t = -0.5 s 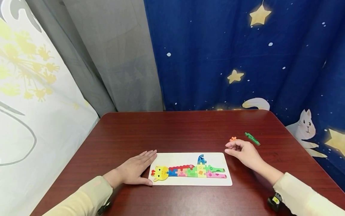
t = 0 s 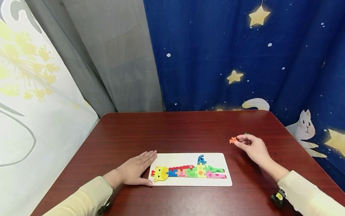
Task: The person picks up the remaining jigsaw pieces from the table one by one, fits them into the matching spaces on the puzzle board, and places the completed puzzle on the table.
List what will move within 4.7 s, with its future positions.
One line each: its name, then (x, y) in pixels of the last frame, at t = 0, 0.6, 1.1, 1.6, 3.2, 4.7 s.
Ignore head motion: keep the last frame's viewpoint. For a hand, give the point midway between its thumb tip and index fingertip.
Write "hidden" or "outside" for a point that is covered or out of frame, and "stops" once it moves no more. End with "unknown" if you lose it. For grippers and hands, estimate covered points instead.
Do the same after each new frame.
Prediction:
right hand: (233, 141) (239, 139) (240, 142) (239, 145) (239, 147) (238, 143)

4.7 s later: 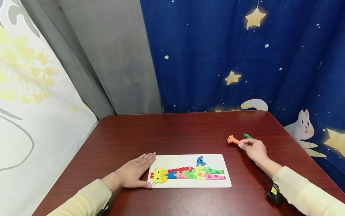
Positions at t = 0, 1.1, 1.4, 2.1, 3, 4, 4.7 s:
orange giraffe leg puzzle piece: (235, 141) (223, 144) (220, 146) (216, 152) (213, 159) (212, 161) (212, 162)
right hand: (237, 144) (225, 147) (223, 149) (218, 154) (215, 160) (214, 163) (214, 164)

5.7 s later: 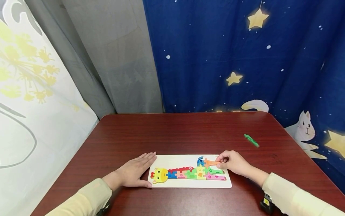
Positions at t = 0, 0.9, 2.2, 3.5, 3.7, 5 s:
right hand: (214, 165) (213, 165) (217, 155) (239, 135) (243, 134) (253, 141)

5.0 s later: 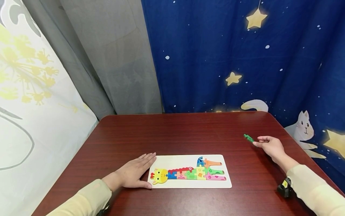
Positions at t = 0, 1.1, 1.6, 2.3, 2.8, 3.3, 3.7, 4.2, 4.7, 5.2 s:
dark green giraffe leg puzzle piece: (251, 140) (252, 141) (252, 140) (252, 140) (252, 140) (252, 137) (249, 137) (241, 137) (233, 139) (224, 142)
right hand: (253, 141) (253, 145) (253, 145) (253, 144) (254, 144) (253, 141) (250, 140) (243, 140) (235, 142) (227, 145)

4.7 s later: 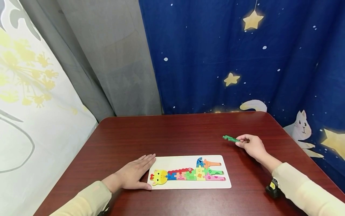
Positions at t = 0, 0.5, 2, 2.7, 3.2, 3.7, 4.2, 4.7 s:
dark green giraffe leg puzzle piece: (231, 139) (223, 143) (211, 153) (210, 156) stops
right hand: (234, 142) (226, 145) (213, 153) (212, 156) (211, 157) stops

